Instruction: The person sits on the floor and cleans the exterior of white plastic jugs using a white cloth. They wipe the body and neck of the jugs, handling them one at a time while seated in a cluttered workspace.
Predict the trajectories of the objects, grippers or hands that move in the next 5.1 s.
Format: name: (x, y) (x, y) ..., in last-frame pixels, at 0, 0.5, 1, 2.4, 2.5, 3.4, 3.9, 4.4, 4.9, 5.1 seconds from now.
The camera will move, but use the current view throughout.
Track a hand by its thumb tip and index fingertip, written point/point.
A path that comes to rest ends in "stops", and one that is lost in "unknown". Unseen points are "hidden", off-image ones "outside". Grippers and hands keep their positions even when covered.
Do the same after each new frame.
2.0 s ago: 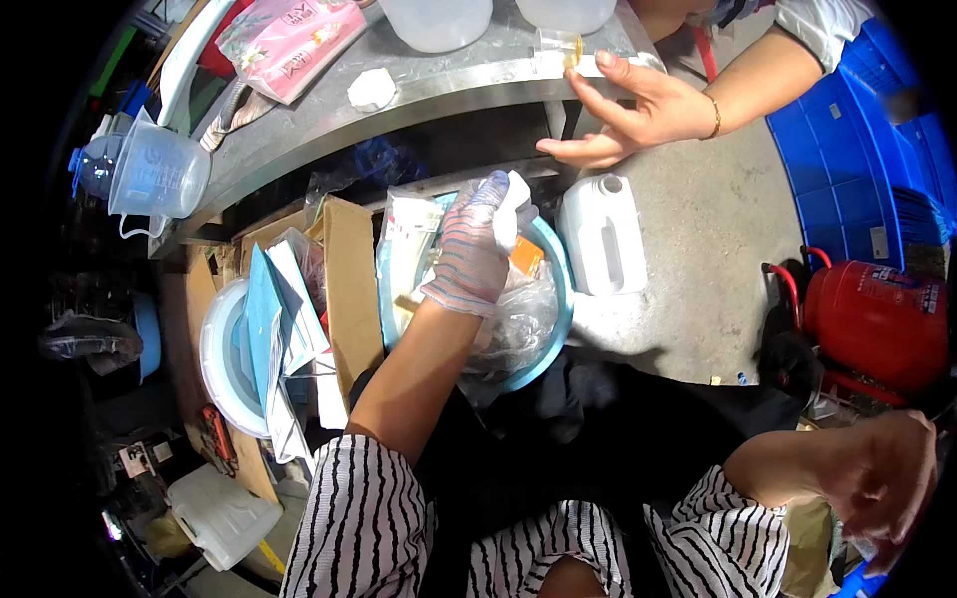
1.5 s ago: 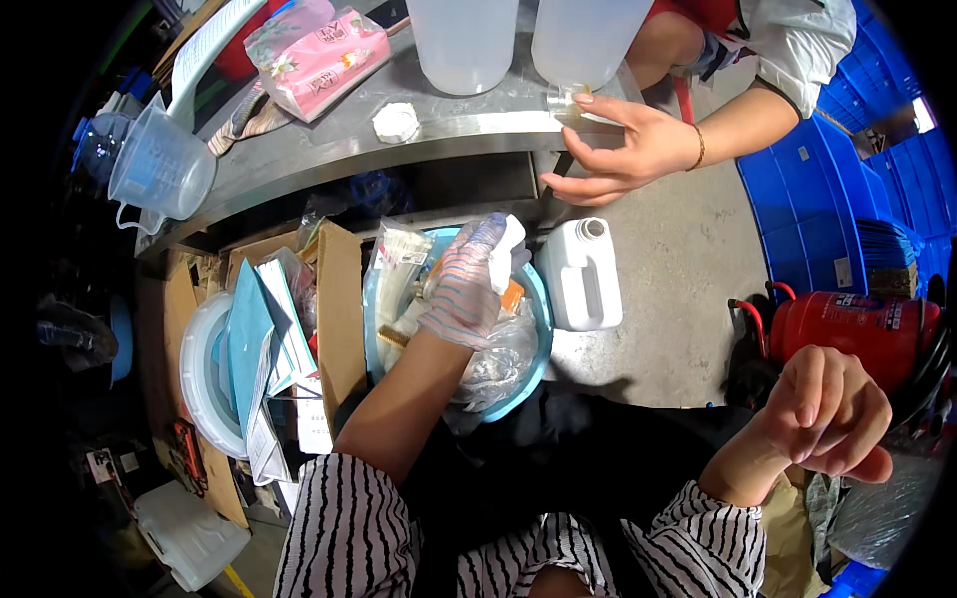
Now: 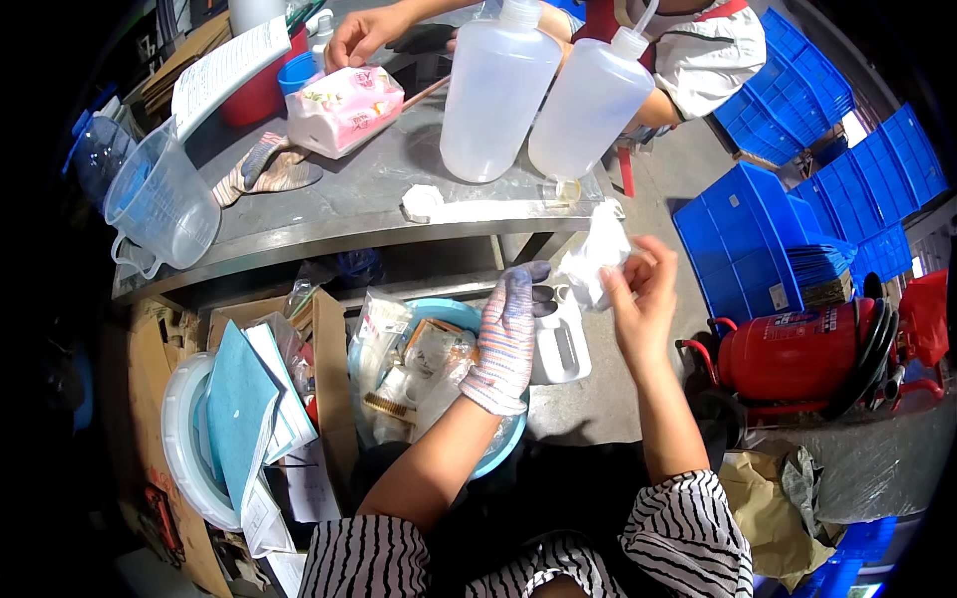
crumpled white cloth: (595, 256) (580, 201) (567, 203) (549, 345) (549, 342) (545, 341) (536, 339) (529, 341) (615, 352) (698, 357)
left hand: (521, 270)/(547, 271) (499, 264)/(523, 265) (503, 265)/(521, 264) (552, 334)/(550, 329) (552, 333)/(549, 329) (552, 331)/(551, 325) (540, 332)/(536, 325) (532, 333)/(527, 328) (609, 346)/(619, 326) (701, 349)/(709, 331)
right hand: (605, 271)/(631, 243) (589, 201)/(589, 179) (573, 203)/(588, 181) (577, 360)/(582, 337) (584, 357)/(596, 334) (573, 370)/(584, 349) (568, 363)/(581, 342) (555, 346)/(574, 344) (542, 349)/(549, 330) (549, 332)/(555, 312)

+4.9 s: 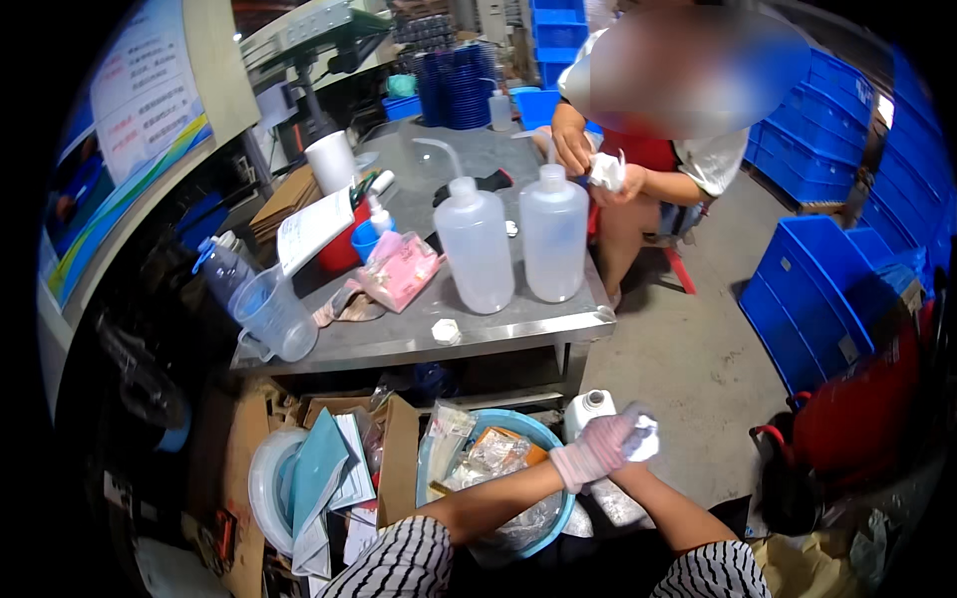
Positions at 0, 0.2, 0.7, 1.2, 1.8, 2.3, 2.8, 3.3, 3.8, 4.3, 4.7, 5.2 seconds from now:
crumpled white cloth: (643, 440) (699, 433) (620, 408) (650, 416) (579, 359) (559, 373) (586, 371) (565, 364) (540, 347) (527, 342) (524, 335) (540, 334)
wash bottle cap with curved spout and tube: (552, 175) (552, 175) (552, 175) (552, 175) (552, 175) (580, 152) (605, 153) (586, 156) (571, 158) (579, 158) stops
left hand: (638, 435)/(646, 415) (703, 425)/(708, 405) (624, 399)/(626, 372) (647, 401)/(654, 401) (570, 346)/(572, 320) (553, 356)/(552, 322) (578, 353)/(577, 320) (560, 344)/(555, 313) (532, 333)/(525, 298) (519, 329)/(509, 291) (515, 322)/(503, 280) (528, 322)/(518, 286)
right hand: (594, 444)/(601, 426) (610, 430)/(616, 411) (622, 443)/(629, 423) (622, 445)/(627, 431) (633, 218)/(644, 200) (568, 146)/(610, 146) (604, 139)/(633, 140) (588, 138)/(614, 142) (577, 147)/(601, 145) (583, 145)/(609, 138) (588, 146)/(603, 144) (589, 137)/(613, 135)

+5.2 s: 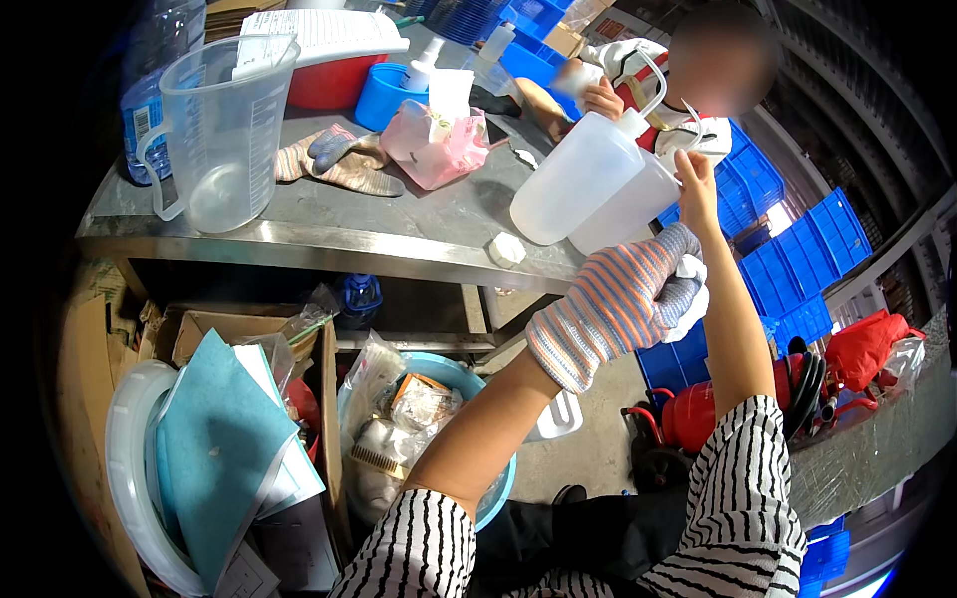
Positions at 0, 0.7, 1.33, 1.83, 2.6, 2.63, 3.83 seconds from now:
crumpled white cloth: (689, 298) (689, 301) (697, 311) (703, 331) stops
wash bottle cap with curved spout and tube: (677, 161) (678, 163) (690, 150) (763, 131) (792, 120) (793, 119) (793, 137)
left hand: (671, 284)/(671, 249) (666, 287)/(669, 261) (689, 300)/(686, 269) (701, 318)/(699, 295) stops
right hand: (679, 148)/(678, 154) (683, 148)/(676, 148) (690, 141)/(692, 140) (761, 123)/(757, 128) (795, 112)/(789, 116) (794, 111)/(789, 115) (792, 128)/(787, 134)

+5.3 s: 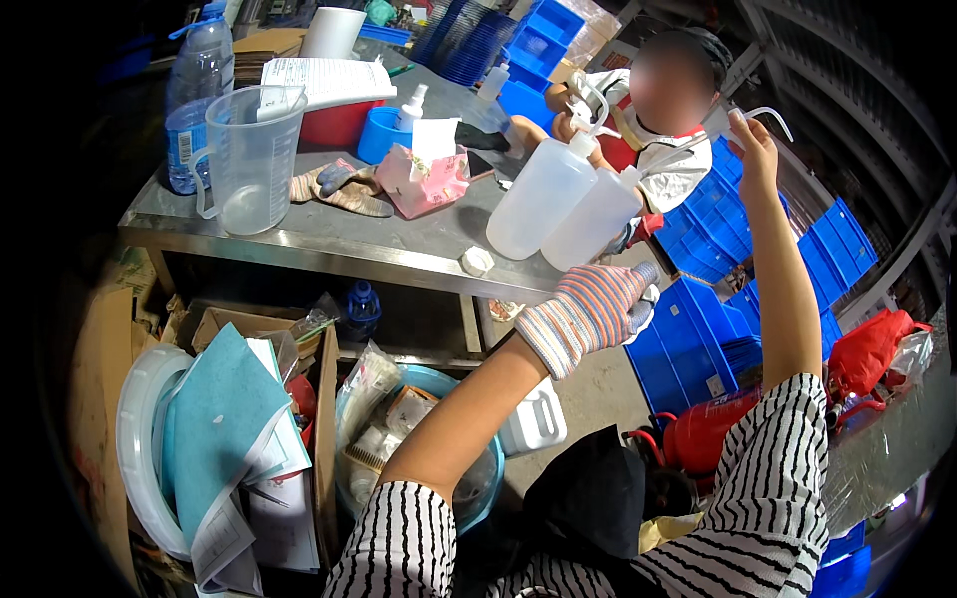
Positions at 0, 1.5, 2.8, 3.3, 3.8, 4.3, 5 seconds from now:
crumpled white cloth: (644, 309) (651, 322) (704, 295) (782, 285) (781, 304) (509, 140) (546, 149)
wash bottle cap with curved spout and tube: (737, 118) (744, 137) (782, 134) outside (316, 84) stops
left hand: (641, 306)/(636, 284) (632, 324)/(641, 304) (689, 319)/(690, 293) (756, 358)/(799, 302) (769, 342)/(796, 292) (485, 124)/(451, 89) (513, 119)/(488, 94)
right hand: (734, 112)/(730, 117) (742, 130)/(738, 134) (786, 140)/(773, 124) outside (350, 110)/(373, 96) (630, 133)/(644, 127) (554, 119)/(570, 136)

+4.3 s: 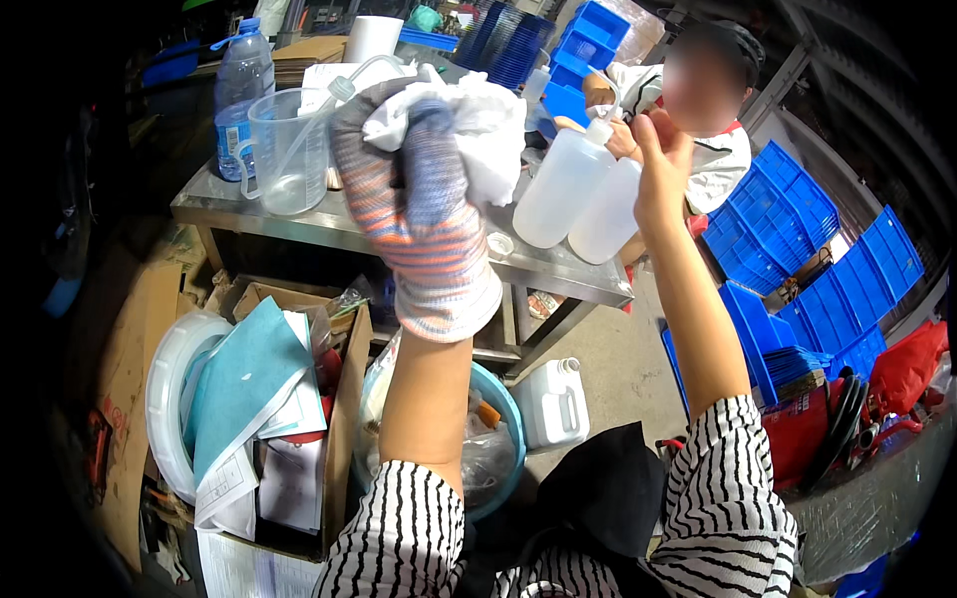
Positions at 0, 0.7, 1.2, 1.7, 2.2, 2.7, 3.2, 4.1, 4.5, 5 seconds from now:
crumpled white cloth: (471, 132) (523, 138) (481, 131) (474, 128) (468, 126) (522, 191) (537, 189) (528, 188) (537, 191) (538, 192)
wash bottle cap with curved spout and tube: (600, 132) (594, 125) (576, 116) stops
left hand: (446, 120)/(419, 96) (485, 114)/(465, 94) (448, 117)/(429, 100) unknown
right hand: (648, 124)/(667, 120) (581, 115)/(601, 133) (563, 106)/(584, 121) (552, 103)/(583, 119) (561, 104)/(584, 116) (553, 107)/(583, 126) (559, 107)/(581, 116) (555, 110)/(576, 109) (565, 108)/(573, 112) (567, 112)/(573, 111)

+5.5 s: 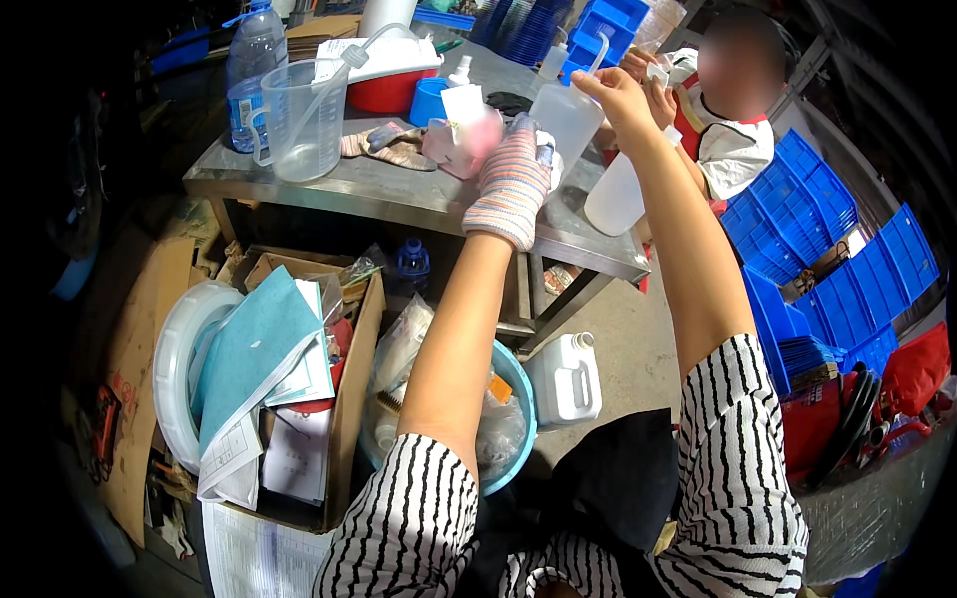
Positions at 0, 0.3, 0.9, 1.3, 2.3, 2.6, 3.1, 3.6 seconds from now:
crumpled white cloth: (549, 157) (546, 156) (548, 155) (547, 159) (597, 187) stops
wash bottle cap with curved spout and tube: (585, 81) (580, 81) (584, 80) (615, 55) (687, 2) (699, 0) stops
left hand: (545, 152)/(525, 127) (540, 149)/(525, 133) (537, 157)/(526, 135) (537, 160)/(525, 136) (596, 188)/(586, 170) stops
right hand: (575, 78)/(585, 77) (569, 77)/(582, 82) (569, 79)/(591, 75) (605, 50)/(614, 49) outside/(691, 3) outside/(698, 2) outside/(693, 3) (695, 2)/(698, 7)

